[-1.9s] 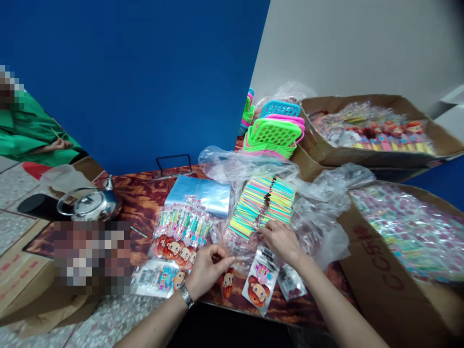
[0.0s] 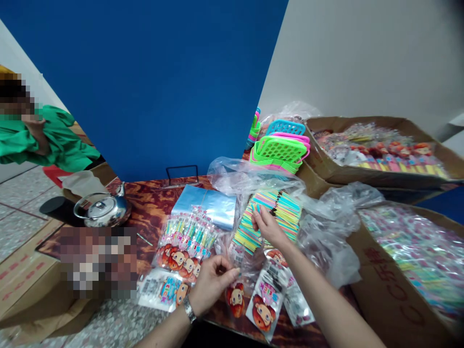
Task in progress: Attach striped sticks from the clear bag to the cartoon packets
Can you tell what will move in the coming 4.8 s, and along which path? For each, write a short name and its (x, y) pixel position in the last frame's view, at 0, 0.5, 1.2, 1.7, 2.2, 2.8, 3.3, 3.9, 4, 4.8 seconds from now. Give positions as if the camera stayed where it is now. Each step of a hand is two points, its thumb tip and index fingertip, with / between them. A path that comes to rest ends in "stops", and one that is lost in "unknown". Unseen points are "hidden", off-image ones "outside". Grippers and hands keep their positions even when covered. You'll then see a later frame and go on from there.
clear cartoon packet: (236, 293) (246, 300) (240, 299) (244, 308) (244, 312) (237, 278) (235, 265) (210, 261) (193, 262) (196, 256)
bunch of striped sticks: (258, 213) (249, 235) (255, 215) (250, 245) (250, 252) (260, 245) (238, 254) (216, 247) (199, 241) (200, 240)
left hand: (239, 270)/(231, 276) (238, 270)/(233, 273) (237, 272)/(229, 276) (236, 278)/(231, 279) (236, 281)/(229, 282) (241, 271)/(236, 271) (235, 268)/(235, 264) (215, 256)/(213, 260) (198, 245)/(196, 249) (194, 231)/(192, 218)
right hand: (254, 211)/(252, 216) (246, 233)/(242, 238) (254, 216)/(251, 218) (244, 247)/(239, 247) (246, 256)/(240, 254) (263, 239)/(251, 240) (259, 255)/(252, 238) (264, 257)/(255, 243) (271, 255)/(263, 243) (280, 263)/(280, 265)

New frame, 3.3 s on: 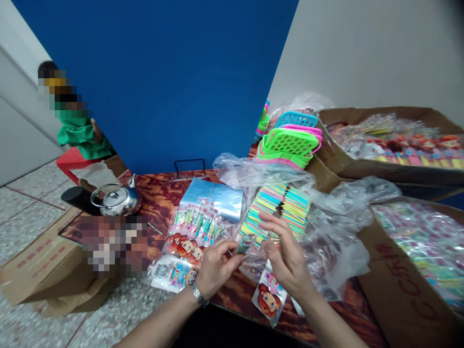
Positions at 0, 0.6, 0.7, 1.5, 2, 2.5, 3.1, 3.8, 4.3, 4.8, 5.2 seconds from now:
clear cartoon packet: (242, 254) (218, 249) (202, 250) (204, 245) (200, 242) stops
clear cartoon packet: (270, 294) (270, 294) (270, 294) (272, 289) (261, 272) (247, 277) (243, 277) (242, 275) (237, 271) (245, 284) (242, 272)
bunch of striped sticks: (246, 244) (224, 237) (207, 230) (209, 230) hidden hidden hidden hidden hidden hidden hidden
bunch of striped sticks: hidden hidden hidden hidden hidden hidden (262, 213) (264, 209) (248, 240) (264, 235) (275, 228)
left hand: (243, 256)/(243, 253) (223, 245)/(221, 248) (207, 234)/(204, 238) (203, 222)/(201, 209) (265, 260)/(267, 263) (253, 260)/(245, 262) (250, 263)/(242, 264) (244, 256)/(235, 260) (237, 251)/(229, 255) (243, 263)/(235, 266) (245, 260)/(237, 261)
right hand: (267, 243)/(260, 227) (272, 247)/(264, 233) (279, 245)/(271, 234) (287, 256)/(287, 257) (284, 251)/(282, 251) (262, 221)/(262, 211) (262, 213)/(258, 214) (263, 209)/(262, 216) (250, 244)/(247, 247) (259, 237)/(256, 240) (278, 222)/(267, 222)

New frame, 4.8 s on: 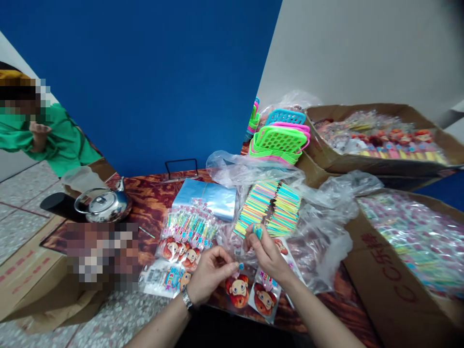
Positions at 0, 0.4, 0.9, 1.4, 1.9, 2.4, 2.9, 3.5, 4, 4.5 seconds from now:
clear cartoon packet: (239, 284) (236, 272) (235, 254) (234, 254) (231, 258) (192, 244) stops
clear cartoon packet: (265, 293) (265, 293) (265, 293) (265, 293) (265, 293) (265, 293) (267, 285) (246, 275) (240, 284) (239, 285)
bunch of striped sticks: (256, 233) (265, 226) (241, 240) (236, 246) (233, 250) (193, 227) hidden hidden hidden hidden
left hand: (236, 263)/(229, 266) (238, 259)/(230, 261) (232, 253)/(231, 251) (231, 255)/(233, 250) (227, 255)/(229, 251) (189, 226)/(186, 214) (221, 240)/(222, 226) (251, 263)/(243, 267) (244, 267)/(237, 271) (242, 266)/(236, 269)
right hand: (251, 235)/(248, 238) (269, 220)/(258, 221) (257, 238)/(250, 222) (259, 248)/(249, 236) (251, 250)/(243, 241) (278, 255)/(277, 245) (281, 247)/(275, 245) (265, 245)/(257, 241) (245, 234)/(247, 231) (251, 230)/(247, 230)

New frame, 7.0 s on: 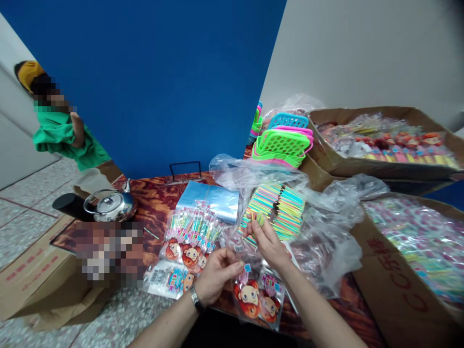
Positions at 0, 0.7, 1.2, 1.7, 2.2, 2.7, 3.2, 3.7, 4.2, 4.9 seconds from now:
clear cartoon packet: (248, 288) (243, 298) (244, 298) (249, 301) (253, 305) (248, 305) (250, 303) (248, 302) (236, 292) (233, 292)
bunch of striped sticks: (257, 220) (251, 245) (251, 249) (255, 251) (257, 251) (260, 252) (260, 251) (260, 251) (258, 220) (248, 232)
left hand: (243, 264)/(235, 266) (234, 268)/(233, 265) (235, 269)/(232, 264) (239, 271)/(237, 266) (243, 278)/(240, 274) (239, 279)/(235, 276) (240, 277)/(235, 276) (239, 277)/(234, 276) (229, 271)/(223, 272) (228, 269)/(221, 271)
right hand: (253, 223)/(248, 224) (244, 249)/(238, 246) (244, 251)/(239, 248) (248, 254)/(243, 250) (252, 254)/(246, 250) (253, 253)/(249, 251) (253, 253)/(248, 251) (253, 253)/(247, 251) (258, 223)/(258, 225) (253, 235)/(250, 235)

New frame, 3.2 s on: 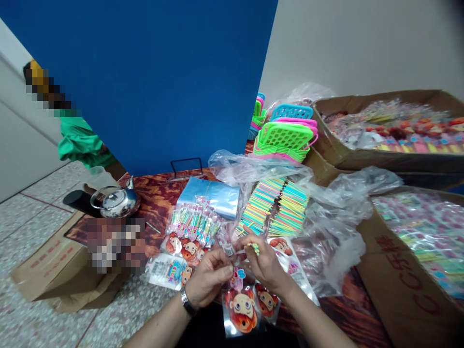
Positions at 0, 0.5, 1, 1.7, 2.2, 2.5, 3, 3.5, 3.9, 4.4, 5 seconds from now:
clear cartoon packet: (241, 296) (240, 295) (229, 285) (228, 286) (230, 286) (232, 277) (234, 270) (234, 262) (232, 253) (229, 254) (185, 236)
bunch of striped sticks: (254, 246) (254, 246) (257, 215) (247, 227) (248, 225) (248, 223) (257, 220) (251, 225) (235, 240) (230, 246) (188, 222)
left hand: (232, 271)/(229, 269) (232, 271)/(229, 269) (223, 264)/(218, 265) (222, 262)/(216, 265) (223, 264)/(217, 266) (230, 258)/(223, 262) (234, 255)/(226, 258) (233, 253)/(230, 257) (231, 251)/(232, 249) (229, 253)/(233, 249) (187, 223)/(188, 217)
right hand: (247, 247)/(242, 245) (247, 248)/(241, 245) (257, 219)/(257, 220) (252, 231)/(249, 231) unknown

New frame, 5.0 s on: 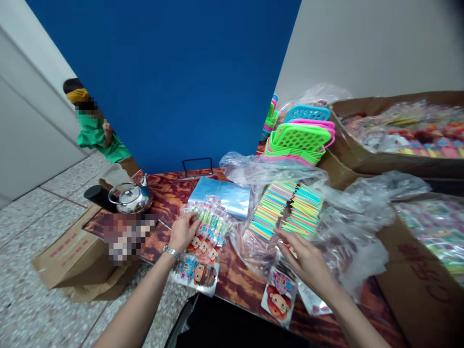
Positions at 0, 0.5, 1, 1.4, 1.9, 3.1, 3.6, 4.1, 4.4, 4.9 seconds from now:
clear cartoon packet: (280, 293) (280, 293) (282, 285) (265, 271) (249, 271) (249, 279) (247, 278) (251, 253) (247, 256) (247, 269)
left hand: (199, 221)/(199, 215) (199, 220)/(197, 211) (217, 232)/(217, 221) (263, 264)/(265, 269) (253, 259)/(252, 265) (254, 270)/(245, 273) (250, 267)/(242, 269) (249, 239)/(239, 243) (242, 242)/(236, 247) (241, 251)/(235, 256)
right hand: (280, 244)/(274, 233) (293, 255)/(291, 254) (294, 249)/(288, 246) (278, 251)/(280, 253) (269, 249)/(265, 249) (261, 225)/(259, 226) (266, 225)/(261, 224) (252, 236)/(250, 237) (256, 232)/(257, 240) (261, 229)/(258, 229)

